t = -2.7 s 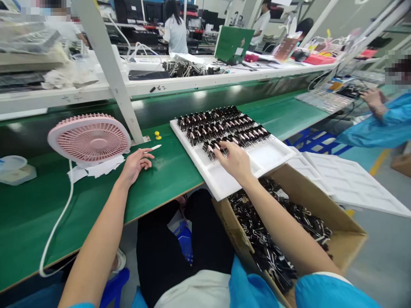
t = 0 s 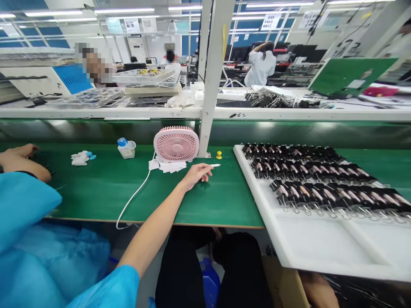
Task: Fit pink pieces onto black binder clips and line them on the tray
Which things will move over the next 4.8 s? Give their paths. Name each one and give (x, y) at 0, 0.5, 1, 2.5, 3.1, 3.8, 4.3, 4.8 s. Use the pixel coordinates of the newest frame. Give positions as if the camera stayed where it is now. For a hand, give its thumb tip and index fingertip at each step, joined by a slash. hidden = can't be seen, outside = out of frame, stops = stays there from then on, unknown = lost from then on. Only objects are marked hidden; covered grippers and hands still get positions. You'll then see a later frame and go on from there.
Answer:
left hand: (214, 166)/(214, 169) (214, 166)/(214, 169) (215, 170)/(215, 171) (213, 172)/(216, 171) (213, 171)/(216, 172) (214, 169)/(214, 171) (209, 164)/(208, 165) (186, 151)/(165, 140)
right hand: (297, 275)/(299, 278) (310, 285)/(322, 304) outside outside unknown

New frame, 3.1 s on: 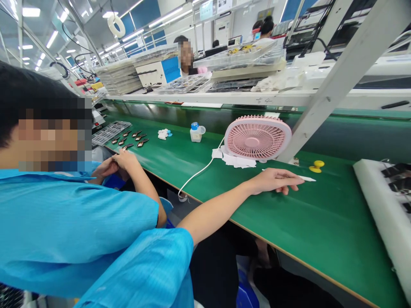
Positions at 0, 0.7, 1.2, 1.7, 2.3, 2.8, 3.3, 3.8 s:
white pen-shaped tool: (303, 178) (302, 176) (304, 175) (294, 173) stops
left hand: (307, 182)/(308, 184) (308, 181)/(304, 182) (300, 170)/(295, 171) (266, 145)/(242, 127) (267, 150)/(248, 129) (254, 145)/(249, 142) (253, 141)/(257, 153) (254, 143)/(255, 156)

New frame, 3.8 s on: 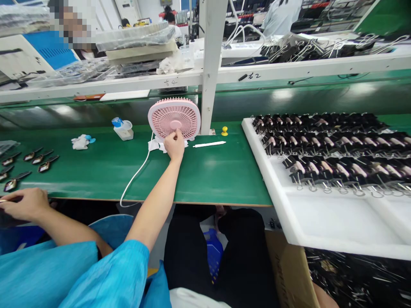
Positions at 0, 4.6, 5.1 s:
white pen-shaped tool: (210, 144) (208, 139) (204, 137)
left hand: (177, 129)/(182, 140) (200, 139)/(201, 139) (200, 140)/(200, 142)
right hand: (209, 252)/(201, 261) (292, 288)/(283, 276) (294, 287)/(287, 279)

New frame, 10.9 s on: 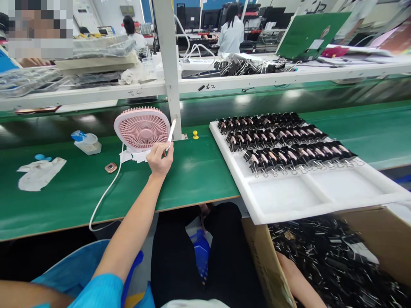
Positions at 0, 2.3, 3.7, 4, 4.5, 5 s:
white pen-shaped tool: (171, 133) (189, 150) stops
small pink piece: (111, 168) (104, 165) (187, 156) stops
black binder clip: hidden (319, 248) (194, 157) (189, 159) stops
left hand: (171, 143)/(169, 146) (115, 164)/(104, 157) (191, 154)/(194, 153) (188, 150)/(189, 151) (189, 153)/(191, 153) (190, 154)/(191, 153)
right hand: (269, 260)/(260, 257) (330, 251)/(301, 239) (197, 153)/(200, 150) (189, 160)/(193, 160) stops

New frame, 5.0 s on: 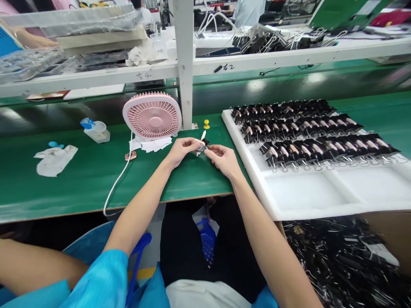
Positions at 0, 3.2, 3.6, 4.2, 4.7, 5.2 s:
small pink piece: (200, 146) (188, 148) (191, 150) (196, 152) (197, 155) (201, 165)
black binder clip: (202, 148) (187, 153) (187, 152) (187, 151) (188, 153) (192, 164)
black binder clip: hidden hidden hidden (206, 155) (204, 156) (208, 169)
left hand: (202, 144)/(203, 143) (196, 142)/(196, 138) unknown
right hand: (204, 150)/(206, 149) outside unknown

